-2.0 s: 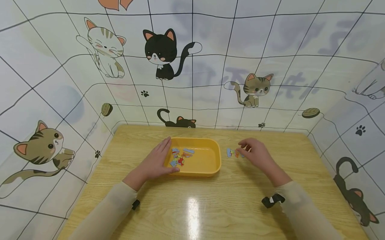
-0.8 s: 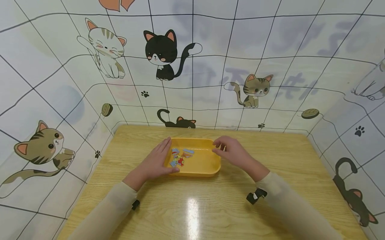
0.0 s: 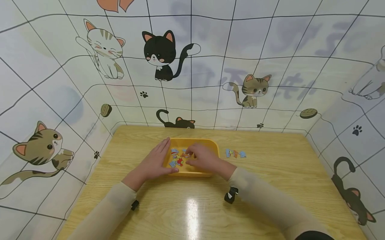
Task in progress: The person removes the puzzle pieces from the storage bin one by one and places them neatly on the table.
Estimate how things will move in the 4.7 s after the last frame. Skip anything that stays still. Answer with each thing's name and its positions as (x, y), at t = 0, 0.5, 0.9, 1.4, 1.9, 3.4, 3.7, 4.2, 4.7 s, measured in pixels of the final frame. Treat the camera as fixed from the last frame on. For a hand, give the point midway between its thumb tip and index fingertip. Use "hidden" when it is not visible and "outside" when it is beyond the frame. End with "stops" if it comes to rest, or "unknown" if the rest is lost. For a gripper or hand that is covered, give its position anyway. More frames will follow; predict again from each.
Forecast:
red puzzle piece: (180, 161) (180, 161) (180, 161) (180, 161) (182, 157) (211, 144) (220, 143) (233, 142) (246, 142)
right hand: (188, 159) (182, 162) (182, 164) (182, 163) (184, 159) (214, 146) (223, 145) (236, 143) (248, 143)

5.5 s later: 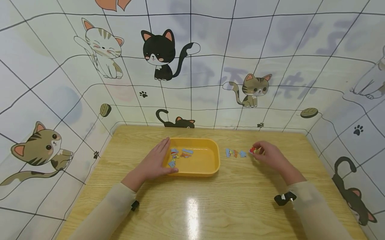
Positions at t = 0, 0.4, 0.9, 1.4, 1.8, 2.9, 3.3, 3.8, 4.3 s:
right hand: (255, 151) (254, 153) (253, 153) (252, 153) (252, 154) (228, 148) (211, 149) (198, 151) (189, 154)

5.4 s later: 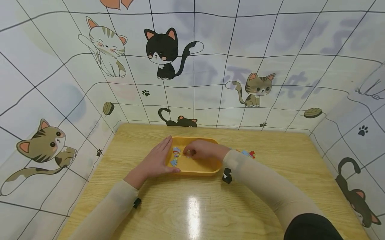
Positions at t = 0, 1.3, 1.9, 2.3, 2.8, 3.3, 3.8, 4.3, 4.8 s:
orange puzzle piece: (188, 154) (189, 156) (189, 156) (189, 156) (189, 157) (197, 152) (214, 147) (228, 146) (241, 144)
right hand: (190, 156) (191, 156) (190, 158) (190, 158) (191, 159) (198, 153) (214, 148) (230, 147) (241, 146)

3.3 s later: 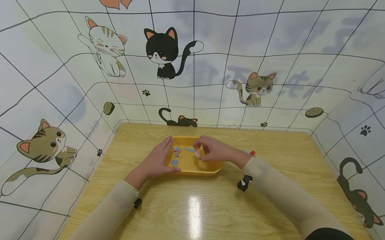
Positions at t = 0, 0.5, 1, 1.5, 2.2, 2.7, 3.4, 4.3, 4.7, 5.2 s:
orange puzzle piece: (197, 152) (215, 147) (229, 146) (241, 144) (256, 148) (261, 153) (260, 154) hidden hidden (260, 155)
right hand: (199, 153) (215, 148) (230, 147) (242, 146) (257, 149) (262, 153) (261, 155) (253, 146) (225, 145) (200, 150)

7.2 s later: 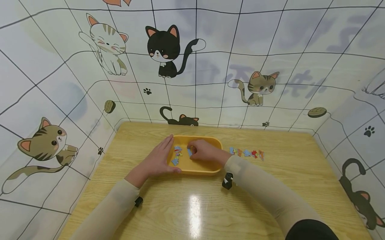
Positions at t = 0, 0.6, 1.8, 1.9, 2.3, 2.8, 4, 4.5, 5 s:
long light blue puzzle piece: (190, 152) (193, 151) (232, 144) (234, 144) (248, 147) (262, 148) (271, 153) (269, 155) (268, 155)
right hand: (191, 154) (194, 152) (233, 146) (236, 146) (249, 148) (263, 150) (272, 154) (270, 156) (269, 156)

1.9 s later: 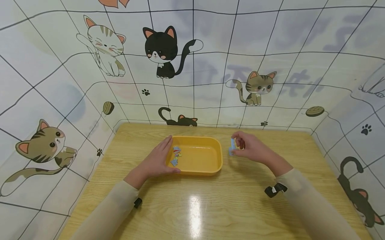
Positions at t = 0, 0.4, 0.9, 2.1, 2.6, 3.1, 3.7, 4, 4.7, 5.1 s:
long light blue puzzle piece: (233, 144) (247, 146) (260, 147) (270, 153) (268, 154) stops
right hand: (235, 146) (248, 148) (261, 149) (271, 154) (269, 156) (268, 155) (268, 153) (257, 143) (201, 146) (187, 153)

